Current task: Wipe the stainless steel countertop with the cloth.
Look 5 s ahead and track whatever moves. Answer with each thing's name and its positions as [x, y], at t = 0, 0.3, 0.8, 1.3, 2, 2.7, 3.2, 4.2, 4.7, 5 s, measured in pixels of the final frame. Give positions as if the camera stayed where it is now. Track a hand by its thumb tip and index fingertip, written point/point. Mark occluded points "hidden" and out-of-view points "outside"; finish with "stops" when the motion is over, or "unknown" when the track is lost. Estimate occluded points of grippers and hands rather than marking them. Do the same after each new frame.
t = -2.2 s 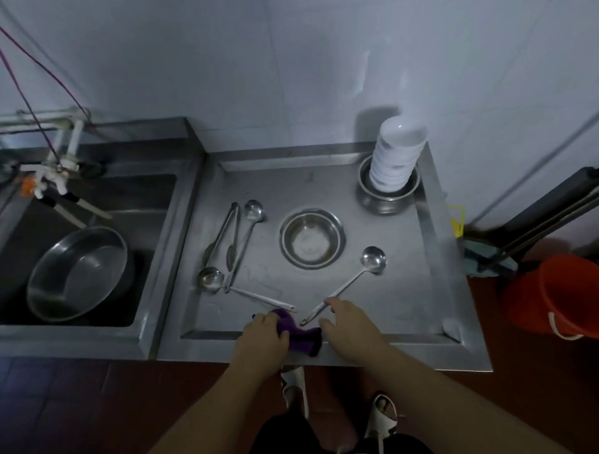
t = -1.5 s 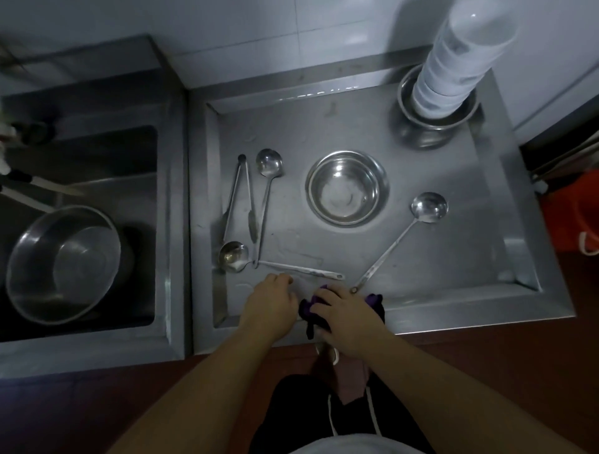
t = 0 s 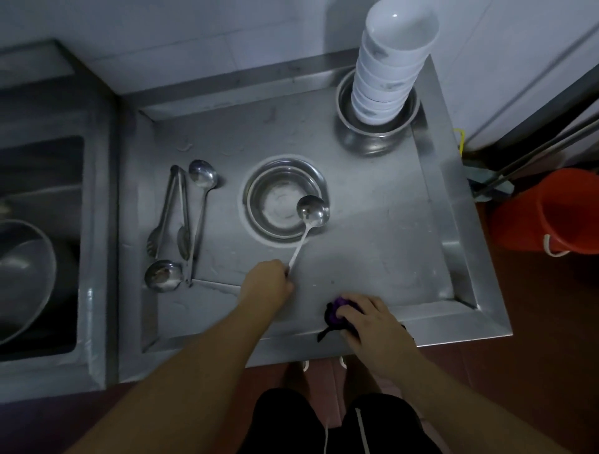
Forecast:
small steel ladle: [301, 243] [239, 253] [226, 256] [224, 255] [214, 253] [214, 258] stops
purple cloth: [348, 316] [343, 315] [305, 260] [347, 316] [335, 317] [375, 236] [424, 229] [399, 182] [411, 187] [379, 166]
left hand: [284, 277]/[279, 283] [234, 288]/[227, 295] [216, 288]/[214, 290] [213, 288]/[211, 289] [218, 296]/[217, 282] [289, 257]/[281, 242] [306, 252]/[300, 242] [294, 250]/[290, 237] [297, 238]/[292, 225] [297, 236]/[293, 223]
right hand: [343, 331]/[338, 316] [340, 330]/[336, 312] [302, 268]/[306, 242] [329, 324]/[323, 309] [313, 318]/[308, 289] [356, 232]/[357, 205] [412, 233]/[408, 198] [384, 179]/[397, 157] [391, 192]/[400, 165] [365, 166]/[377, 142]

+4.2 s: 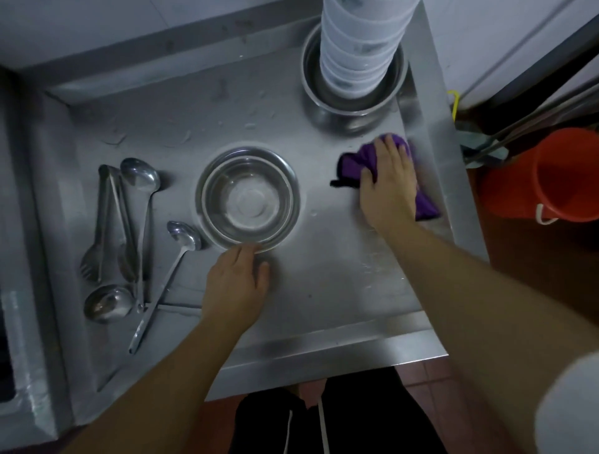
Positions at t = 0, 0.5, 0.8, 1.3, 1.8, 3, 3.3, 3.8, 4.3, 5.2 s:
purple cloth: [384, 176] [397, 183] [360, 158] [380, 177] [381, 175] [377, 148] [370, 105] [383, 215] [383, 216] [270, 143]
steel basin with stacked white bowls: [356, 67] [356, 67] [356, 67] [356, 67] [352, 59] [279, 98] [279, 94] [301, 76] [348, 47] [360, 41]
left hand: [261, 267]/[256, 249] [263, 252]/[257, 236] [263, 251]/[258, 234] [280, 197]/[282, 190] [329, 102]/[326, 110] [246, 130]/[240, 124] [251, 129]/[243, 124] [271, 119]/[268, 115] [316, 98]/[312, 88] [219, 171]/[219, 157]
right hand: [366, 171]/[380, 141] [374, 186]/[384, 152] [341, 154]/[355, 122] [357, 176]/[369, 143] [358, 176]/[367, 144] [359, 159]/[353, 126] [346, 111]/[351, 74] [361, 231]/[359, 198] [361, 230]/[359, 196] [255, 158]/[243, 124]

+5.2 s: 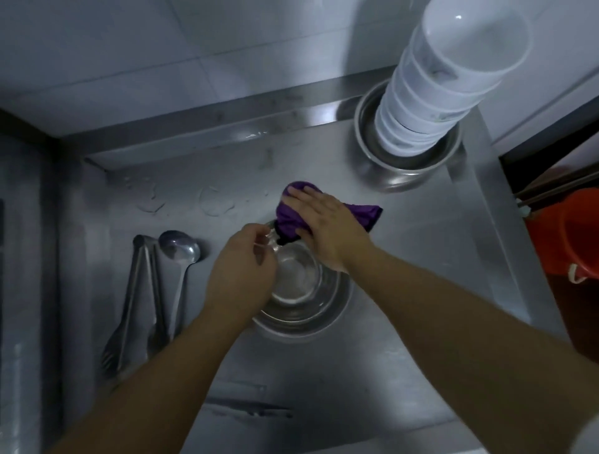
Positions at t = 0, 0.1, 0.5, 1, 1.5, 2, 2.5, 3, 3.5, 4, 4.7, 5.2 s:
small steel ladle: [204, 357] [204, 357] [204, 357] [204, 357] [204, 357] [204, 357] [204, 357] [204, 357] [205, 367] [177, 342] [166, 312] [164, 310]
steel ladle: [178, 300] [178, 300] [178, 300] [178, 300] [178, 300] [178, 300] [178, 300] [178, 300] [178, 300] [178, 300] [172, 303] [166, 306]
purple cloth: [320, 213] [323, 206] [291, 153] [319, 163] [274, 186] [356, 297] [307, 413] [333, 414] [321, 402] stops
left hand: [271, 247]/[270, 231] [261, 244]/[259, 228] [206, 220]/[201, 200] [171, 211]/[168, 195] [138, 216]/[137, 200] [163, 256]/[166, 246] [169, 339]/[176, 319] [159, 447]/[161, 431] [174, 428]/[177, 428] [168, 413]/[170, 415] [154, 369]/[165, 361] [151, 378]/[165, 376]
right hand: [302, 228]/[291, 194] [305, 218]/[295, 186] [271, 152]/[279, 115] [297, 157]/[314, 125] [257, 199]/[247, 165] [330, 305]/[327, 279] [286, 434]/[274, 391] [278, 436]/[277, 392] [217, 430]/[224, 412] [206, 386]/[209, 386] [171, 330]/[169, 336] [179, 321]/[177, 333]

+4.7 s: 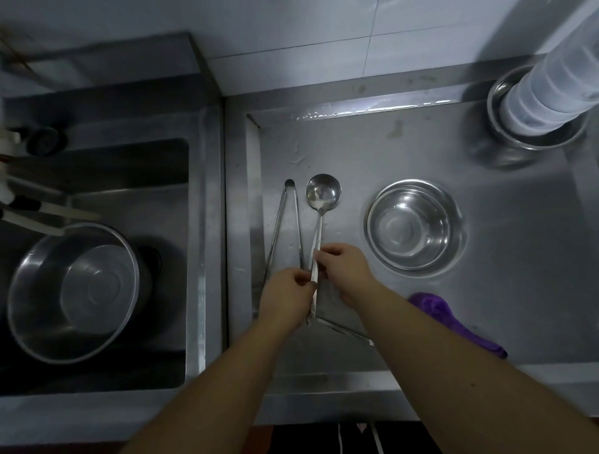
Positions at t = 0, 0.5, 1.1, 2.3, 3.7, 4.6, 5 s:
small steel ladle: [318, 239] [316, 238] [336, 239] [538, 261] [535, 269] stops
steel ladle: [315, 236] [314, 236] [336, 236] [533, 259] [535, 268] stops
long-handled steel ladle: [323, 321] [323, 321] [323, 321] [323, 321] [319, 318] [381, 300] [520, 279]
left hand: [311, 279]/[316, 277] [308, 286]/[315, 288] [336, 289]/[336, 283] [535, 325]/[534, 328] [262, 319]/[257, 312] [294, 322]/[292, 310] [381, 313]/[374, 298]
right hand: [316, 256]/[313, 260] [317, 252]/[313, 262] [333, 254]/[330, 254] [532, 281]/[534, 284] [362, 336]/[355, 326] [405, 339]/[399, 334] [525, 313]/[523, 308]

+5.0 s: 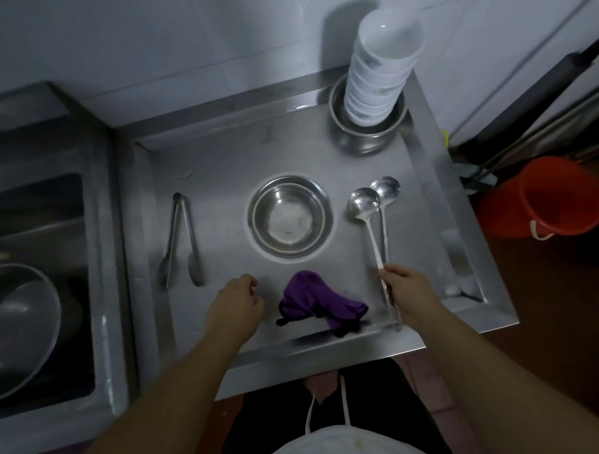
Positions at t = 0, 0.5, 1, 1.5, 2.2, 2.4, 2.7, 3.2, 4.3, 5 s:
long-handled steel ladle: [374, 245] [390, 239] [385, 237] [379, 240] stops
steel tongs: [181, 241] [181, 241] [181, 241] [181, 241] [182, 231] [191, 230] [268, 226] [374, 242] [380, 249] [380, 249]
purple cloth: [320, 303] [320, 303] [320, 303] [320, 303] [320, 303] [320, 303] [320, 303] [320, 303] [320, 303] [260, 337]
left hand: [256, 293]/[253, 282] [288, 290]/[283, 278] [272, 296]/[268, 285] [187, 259]/[172, 252] [198, 246]/[171, 238] [209, 241]/[182, 237] [283, 243]/[257, 231] [391, 263]/[360, 248] [309, 254]/[313, 242] [182, 288]/[188, 282]
right hand: [378, 272]/[378, 269] [392, 259]/[390, 257] [390, 259]/[393, 256] [273, 268]/[273, 256] [257, 268]/[258, 267] [268, 263]/[268, 267] [322, 258]/[324, 257] [438, 270]/[432, 265] [339, 282]/[327, 264] [238, 351]/[222, 330]

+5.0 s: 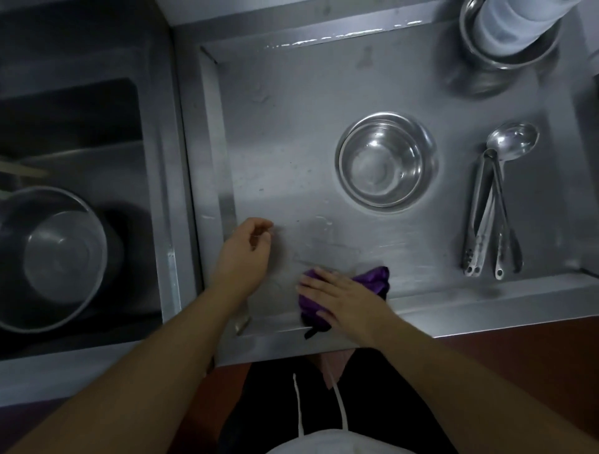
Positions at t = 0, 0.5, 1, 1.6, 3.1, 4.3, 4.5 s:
purple cloth: [342, 295] [344, 268] [280, 255] [319, 294] [268, 200] [245, 134] [259, 76]
left hand: [265, 232]/[272, 226] [234, 216]/[240, 210] [179, 220]/[189, 213] [194, 213]/[207, 207] [179, 226]/[182, 218] [217, 177]/[216, 166] [222, 176]/[221, 171]
right hand: [319, 307]/[302, 283] [321, 270]/[314, 241] [263, 271]/[238, 255] [299, 320]/[276, 299] [248, 218]/[240, 190] [239, 155]/[217, 132] [243, 90]/[230, 62]

